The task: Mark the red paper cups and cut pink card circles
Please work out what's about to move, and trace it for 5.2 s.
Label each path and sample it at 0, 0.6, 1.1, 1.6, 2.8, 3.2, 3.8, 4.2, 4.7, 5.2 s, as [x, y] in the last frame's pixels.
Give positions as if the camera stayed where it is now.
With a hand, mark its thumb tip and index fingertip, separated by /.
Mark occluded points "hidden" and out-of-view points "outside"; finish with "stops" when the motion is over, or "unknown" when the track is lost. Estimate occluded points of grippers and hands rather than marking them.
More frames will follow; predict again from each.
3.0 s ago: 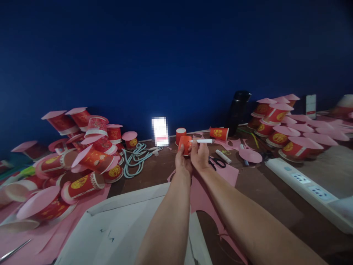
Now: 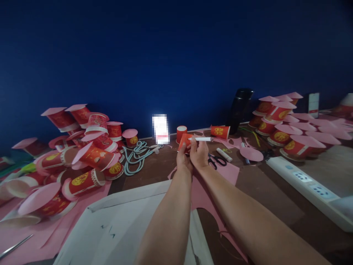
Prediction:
white marker pen: [201, 139] [202, 139] [203, 139] [205, 139] [202, 138] [202, 139] [209, 138] [201, 140] stops
right hand: [194, 139]/[192, 138] [194, 138]/[192, 137] [195, 138]/[193, 136] [196, 137]/[195, 136] [195, 139]/[193, 137] [195, 139]/[192, 136] [201, 136]/[198, 137] [192, 139]/[192, 137] stops

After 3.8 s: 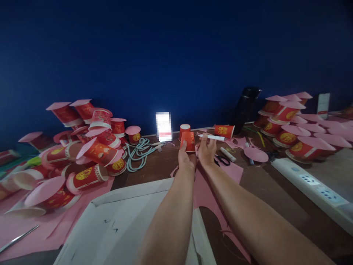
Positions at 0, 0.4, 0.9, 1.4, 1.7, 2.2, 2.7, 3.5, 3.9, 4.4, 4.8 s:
white marker pen: [213, 137] [205, 139] [203, 139] [203, 140] [203, 140] [202, 140] [210, 139] [206, 140] [199, 144] stops
right hand: [205, 134]/[202, 135] [196, 138]/[195, 136] [194, 138]/[193, 137] [195, 138]/[194, 137] [194, 139]/[193, 138] [194, 138]/[192, 137] [202, 136]/[201, 134] [201, 137]/[199, 135] [193, 141]/[190, 136] stops

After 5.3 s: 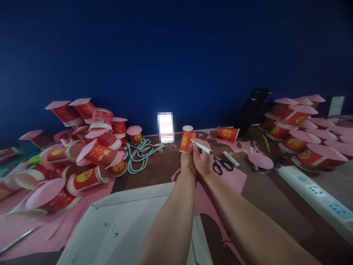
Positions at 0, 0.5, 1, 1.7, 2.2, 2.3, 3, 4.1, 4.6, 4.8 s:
red paper cup: [188, 141] [188, 142] [189, 142] [189, 141] [197, 143] [197, 144] [185, 149] [192, 154] stops
white marker pen: [202, 146] [204, 146] [208, 144] [202, 148] [218, 160] [217, 163] [211, 173] [217, 168] stops
left hand: [192, 144]/[192, 143] [191, 144]/[193, 143] [190, 144]/[193, 141] [193, 148]/[192, 148] [202, 150]/[199, 147] [203, 149]/[200, 146] [186, 157]/[187, 154] [190, 161]/[190, 159] stops
right hand: [195, 144]/[192, 140] [197, 143]/[194, 139] [202, 141]/[199, 137] [198, 146]/[196, 138] [210, 158]/[208, 150] [210, 158]/[209, 150] [200, 166]/[199, 159] [204, 163]/[206, 158] stops

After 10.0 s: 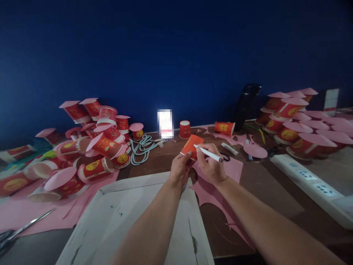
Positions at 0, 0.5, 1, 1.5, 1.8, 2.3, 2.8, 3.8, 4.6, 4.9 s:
left hand: [193, 151]/[192, 150] [192, 151]/[190, 150] [183, 149]/[183, 148] [184, 149]/[183, 147] [185, 149]/[184, 146] [190, 150]/[189, 146] [192, 152]/[192, 148] stops
right hand: [198, 150]/[198, 147] [199, 150]/[200, 146] [204, 148]/[205, 143] [200, 150]/[201, 145] [200, 150]/[200, 145] [200, 149]/[200, 146] [201, 148]/[201, 145] [202, 147]/[203, 143] stops

